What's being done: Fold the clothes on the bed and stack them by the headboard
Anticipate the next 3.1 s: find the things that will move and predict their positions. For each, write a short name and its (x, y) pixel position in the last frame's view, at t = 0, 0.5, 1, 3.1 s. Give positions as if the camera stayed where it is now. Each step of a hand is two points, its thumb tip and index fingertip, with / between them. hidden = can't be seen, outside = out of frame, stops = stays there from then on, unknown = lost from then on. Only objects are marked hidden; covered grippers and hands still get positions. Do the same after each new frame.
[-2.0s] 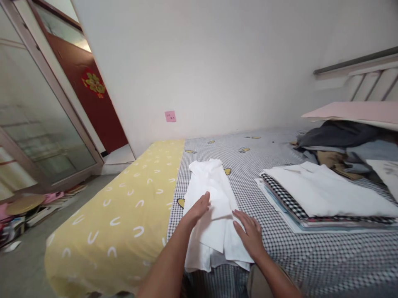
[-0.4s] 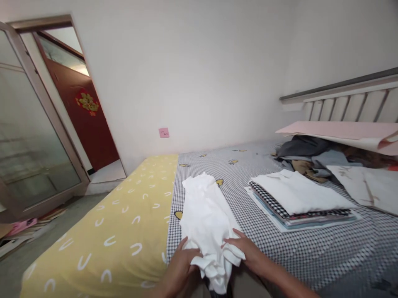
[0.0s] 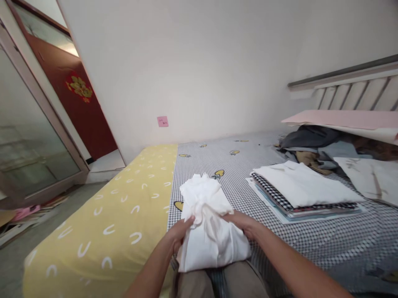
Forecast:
white shirt: (208, 225) (209, 228) (208, 226) (206, 193)
left hand: (197, 218)/(197, 224) (188, 222)/(189, 223) (184, 225)/(184, 224) unknown
right hand: (219, 216)/(216, 216) (229, 211)/(226, 207) (215, 239)/(207, 226) (220, 182)/(221, 175)

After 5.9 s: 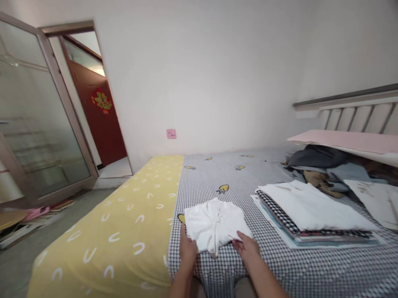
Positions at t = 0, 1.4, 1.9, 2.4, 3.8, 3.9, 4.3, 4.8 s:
white shirt: (216, 224) (216, 228) (216, 228) (216, 228) (214, 224) (217, 223) (249, 196) (306, 197)
left hand: (189, 242)/(182, 223) (194, 217)/(194, 212) (213, 221)/(211, 212) (214, 222)/(212, 212) (200, 221)/(200, 215) (201, 218)/(201, 213) (235, 186)/(229, 183) unknown
right hand: (234, 229)/(239, 229) (225, 206)/(224, 206) (223, 219)/(220, 209) (225, 224)/(223, 214) (232, 221)/(230, 214) (233, 219)/(231, 213) (261, 183)/(262, 180) (332, 182)/(333, 174)

